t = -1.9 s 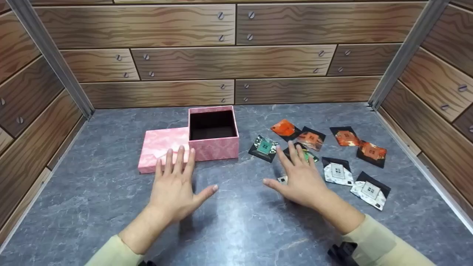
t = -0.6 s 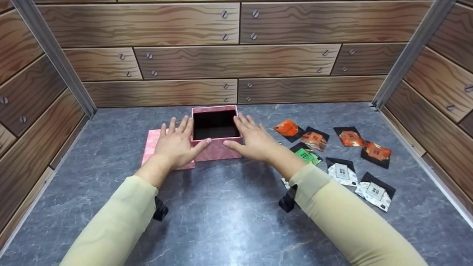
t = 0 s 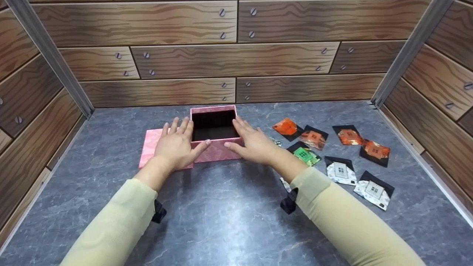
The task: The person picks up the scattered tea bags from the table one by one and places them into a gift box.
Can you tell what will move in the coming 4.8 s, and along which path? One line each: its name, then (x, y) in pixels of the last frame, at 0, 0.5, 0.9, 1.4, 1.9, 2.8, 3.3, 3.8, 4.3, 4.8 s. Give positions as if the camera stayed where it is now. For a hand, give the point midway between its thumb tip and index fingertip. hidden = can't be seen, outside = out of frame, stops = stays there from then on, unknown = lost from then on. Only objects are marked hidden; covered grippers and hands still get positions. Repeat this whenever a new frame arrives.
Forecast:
open pink gift box: (214, 133) (218, 141) (223, 149) (227, 161) (233, 174) (237, 183) stops
left hand: (209, 135) (210, 141) (213, 151) (217, 164) (221, 176) (224, 186) (226, 177) stops
right hand: (236, 136) (242, 143) (247, 153) (254, 168) (262, 184) (266, 195) unknown

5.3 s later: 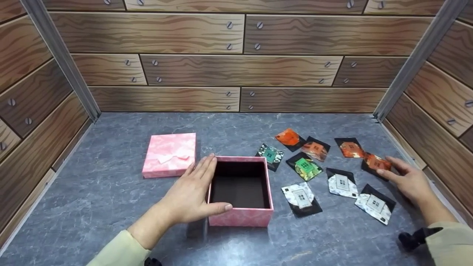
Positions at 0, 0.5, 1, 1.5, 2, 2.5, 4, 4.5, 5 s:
orange and black tea bag: (376, 165) (377, 165) (376, 164) (376, 165) (378, 167) (378, 169) (252, 163) (233, 177) (225, 179)
right hand: (384, 165) (382, 166) (381, 167) (381, 167) (384, 169) (384, 169) (263, 165) (242, 176) (235, 181)

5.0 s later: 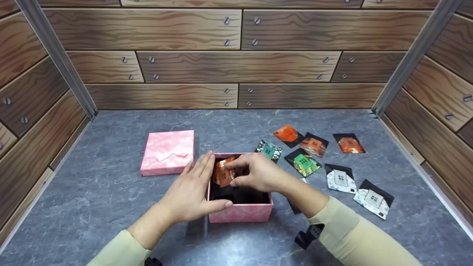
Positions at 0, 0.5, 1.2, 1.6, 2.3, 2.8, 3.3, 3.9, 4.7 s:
orange and black tea bag: (223, 176) (223, 179) (221, 184) (221, 182) (226, 186) stops
right hand: (234, 178) (232, 183) (235, 187) (235, 186) (256, 161) (327, 151) (363, 168) (375, 186) (374, 190)

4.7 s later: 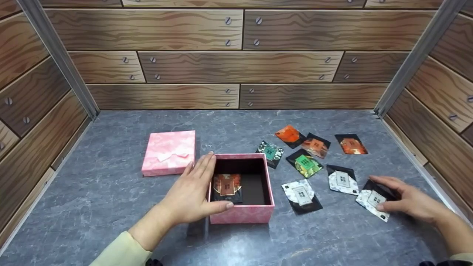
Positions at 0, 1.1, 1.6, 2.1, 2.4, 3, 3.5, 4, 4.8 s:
white and black tea bag: (376, 199) (375, 195) (377, 192) (380, 183) (379, 169) (340, 155) (299, 148) (260, 159) (236, 177)
right hand: (376, 192) (377, 187) (376, 186) (383, 174) (385, 161) (350, 152) (309, 153) (275, 163) (246, 177)

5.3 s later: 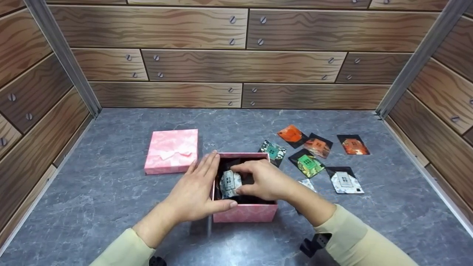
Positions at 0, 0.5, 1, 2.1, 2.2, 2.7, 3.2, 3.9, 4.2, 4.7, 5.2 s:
right hand: (241, 181) (241, 183) (241, 185) (240, 182) (241, 179) (273, 152) (328, 141) (352, 164) (351, 170) (351, 174) (349, 176)

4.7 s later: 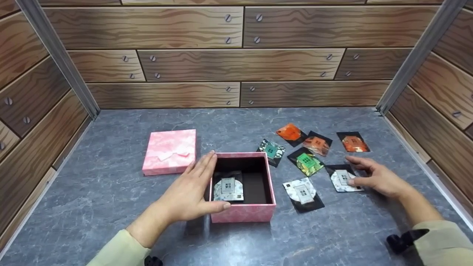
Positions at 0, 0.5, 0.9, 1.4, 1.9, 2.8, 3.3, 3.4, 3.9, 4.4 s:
white and black tea bag: (344, 178) (343, 178) (345, 176) (347, 174) (347, 173) (349, 170) (343, 160) (338, 158) (313, 147) (278, 153)
right hand: (351, 171) (349, 174) (349, 174) (350, 172) (351, 166) (357, 165) (354, 160) (351, 158) (326, 151) (293, 156)

